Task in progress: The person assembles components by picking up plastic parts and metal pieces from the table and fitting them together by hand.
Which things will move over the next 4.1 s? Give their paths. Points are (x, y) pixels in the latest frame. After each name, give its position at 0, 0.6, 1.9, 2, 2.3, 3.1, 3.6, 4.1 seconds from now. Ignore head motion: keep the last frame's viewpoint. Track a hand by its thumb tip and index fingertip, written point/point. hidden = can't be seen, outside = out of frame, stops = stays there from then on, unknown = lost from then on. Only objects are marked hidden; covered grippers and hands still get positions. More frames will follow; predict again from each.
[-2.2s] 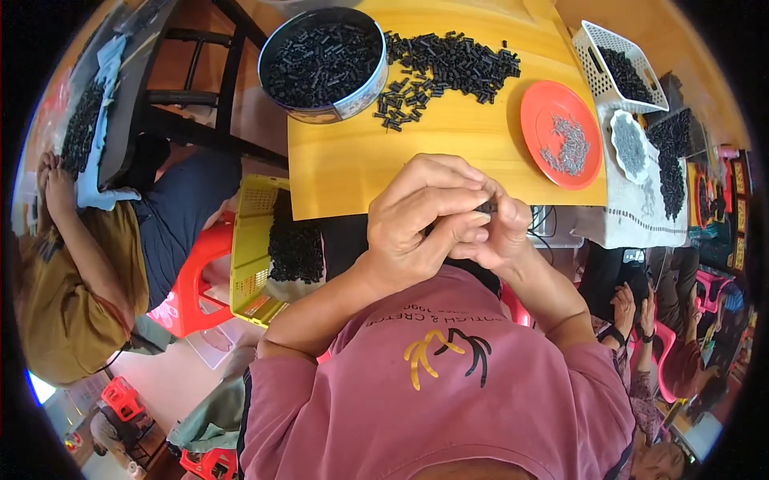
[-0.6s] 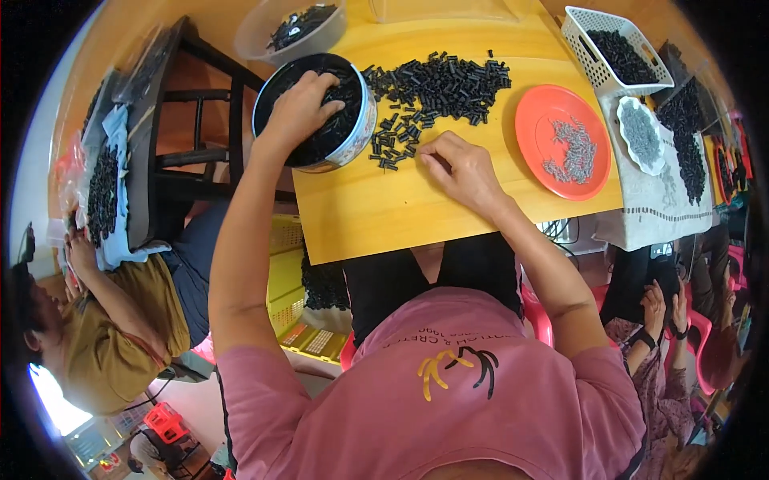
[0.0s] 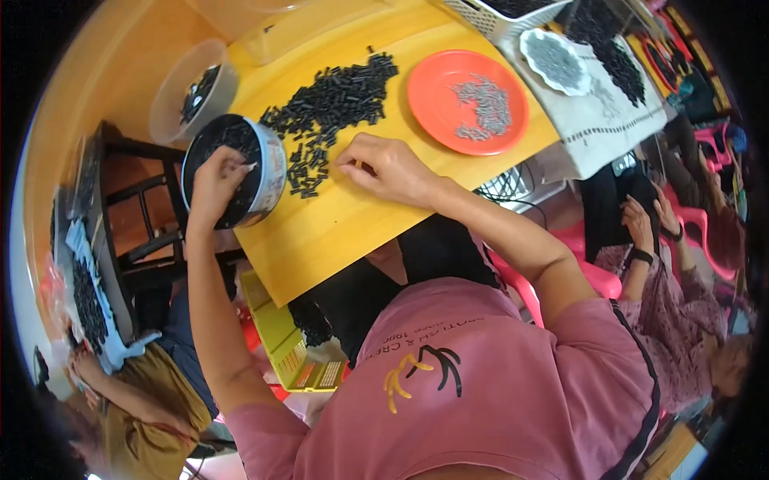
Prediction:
black plastic sleeve: hidden hidden (370, 197) (371, 189) (372, 184) (357, 194) (350, 200) (348, 209)
left hand: (243, 167)/(239, 163) (231, 186)/(223, 171) (367, 208)/(372, 189) (369, 200)/(373, 178) (370, 195)/(372, 171) (363, 202)/(353, 188) (351, 207)/(346, 196) (348, 216)/(344, 206)
right hand: (353, 164)/(350, 158) (477, 106)/(476, 98) (458, 97)/(460, 91) (450, 102)/(453, 95) (410, 155)/(397, 139) (378, 199)/(368, 191) (382, 199)/(371, 182) (346, 151)/(337, 146)

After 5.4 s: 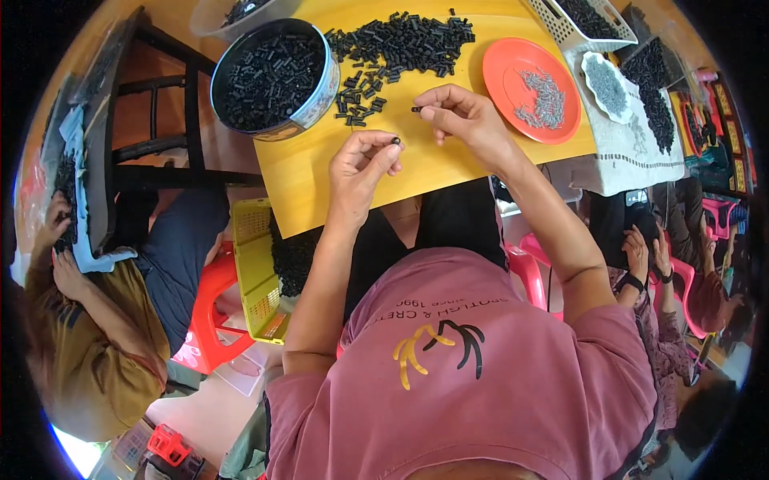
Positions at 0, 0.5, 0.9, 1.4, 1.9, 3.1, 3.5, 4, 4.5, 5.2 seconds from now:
black plastic sleeve: (395, 140) (410, 131) (414, 133) (414, 128) (409, 124) (423, 126) (436, 136) (451, 182) (345, 201) hidden
small black plastic insert: (417, 109) (420, 127) (423, 131) (420, 126) (418, 122) hidden (446, 135) hidden hidden hidden
left hand: (396, 149)/(393, 139) (410, 140)/(405, 128) (417, 143)/(411, 128) (413, 137)/(411, 128) (411, 132)/(408, 121) (420, 132)/(418, 127) (431, 146)/(428, 128) (438, 186)/(450, 167) (347, 209)/(339, 196) (294, 202)/(293, 191)
right hand: (425, 110)/(418, 106) (432, 126)/(420, 120) (436, 130)/(427, 125) (423, 123)/(419, 126) (427, 108)/(426, 120) (434, 113)/(430, 120) (456, 117)/(430, 148) (460, 178)/(446, 177) (402, 166)/(393, 172) (395, 99)/(391, 92)

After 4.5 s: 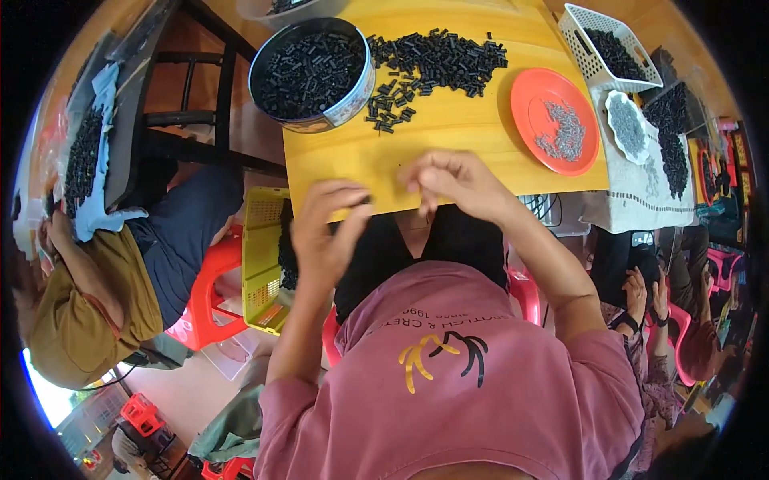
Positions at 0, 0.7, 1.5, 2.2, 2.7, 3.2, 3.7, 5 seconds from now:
black plastic sleeve: hidden hidden hidden hidden (405, 130) (461, 136) (463, 151) (433, 137)
small black plastic insert: hidden hidden hidden (432, 107) (432, 107) (432, 107) (432, 107) (437, 125)
left hand: (364, 209)/(359, 195) (312, 195)/(313, 184) (337, 81)/(336, 73) (313, 68)/(317, 59) (398, 132)/(409, 118) (456, 145)/(460, 129) (459, 157)/(464, 144) (430, 145)/(432, 134)
right hand: (423, 175)/(412, 181) (423, 112)/(420, 104) (433, 112)/(434, 106) (501, 112)/(501, 102) (551, 135)/(553, 130) (531, 120)/(530, 116) (480, 156)/(482, 152) (447, 121)/(439, 115)

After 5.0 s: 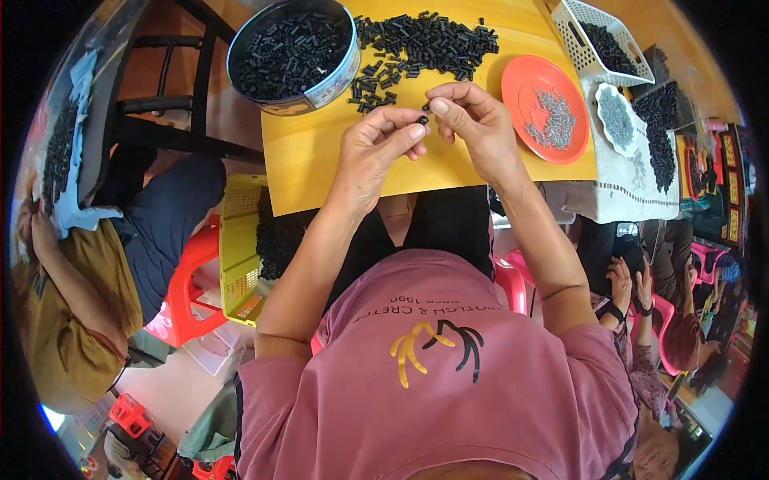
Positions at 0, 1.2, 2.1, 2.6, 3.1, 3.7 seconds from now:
black plastic sleeve: (422, 120) (428, 114) (458, 133) (328, 163) hidden hidden
left hand: (418, 127)/(421, 117) (423, 118)/(426, 108) (450, 141)/(452, 127) (326, 176)/(325, 159) (249, 141)/(250, 129) (331, 57)/(333, 44)
right hand: (437, 103)/(429, 98) (436, 107)/(436, 103) (476, 112)/(431, 122) (413, 124)/(399, 135) (426, 116)/(425, 116) (426, 116)/(424, 117)

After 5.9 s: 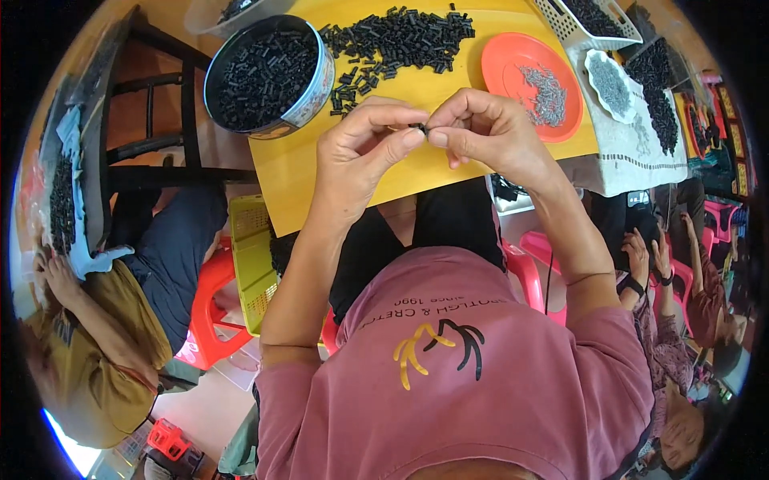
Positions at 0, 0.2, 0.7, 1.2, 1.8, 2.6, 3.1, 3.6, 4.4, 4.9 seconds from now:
black plastic sleeve: (418, 127) (408, 119) (422, 131) (416, 153) (379, 148) (383, 129) (397, 129) (406, 125) (416, 123) (429, 135)
small black plastic insert: hidden hidden hidden hidden hidden (395, 113) (402, 126) (410, 124) (425, 121) (436, 127)
left hand: (417, 138)/(417, 116) (409, 130)/(408, 114) (420, 139)/(415, 110) (416, 160)/(423, 134) (380, 157)/(377, 141) (387, 139)/(382, 122) (398, 139)/(392, 128) (401, 135)/(398, 130) (419, 129)/(412, 113) (428, 146)/(422, 138)
right hand: (436, 132)/(432, 131) (445, 125)/(438, 122) (438, 130)/(439, 128) (428, 148)/(437, 149) (389, 111)/(392, 111) (404, 113)/(398, 106) (413, 127)/(401, 120) (418, 130)/(406, 127) (427, 113)/(428, 119) (429, 128)/(442, 127)

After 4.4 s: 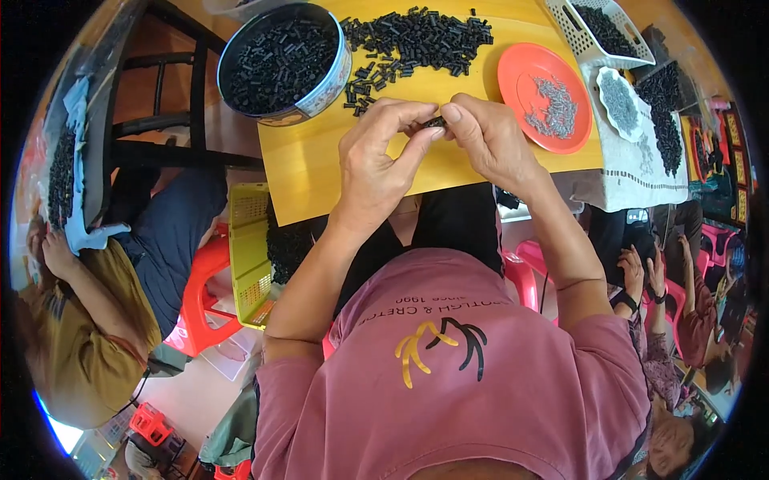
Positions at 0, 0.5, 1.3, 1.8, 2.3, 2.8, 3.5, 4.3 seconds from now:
black plastic sleeve: (431, 122) (443, 136) (462, 141) (467, 151) (467, 147) (459, 136) (455, 203) hidden
small black plastic insert: (441, 121) (452, 128) (472, 141) (484, 149) (478, 146) (471, 135) hidden hidden
left hand: (434, 129)/(429, 112) (441, 146)/(437, 138) (451, 148)/(457, 132) (461, 158)/(464, 141) (457, 155)/(459, 139) (453, 145)/(455, 129) (453, 213)/(455, 196) (262, 248)/(248, 234)
right hand: (443, 113)/(443, 120) (444, 129)/(457, 129) (484, 129)/(444, 147) (519, 121)/(473, 148) (482, 138)/(481, 156) (476, 131)/(478, 132) (480, 194)/(415, 187) (396, 104)/(398, 95)

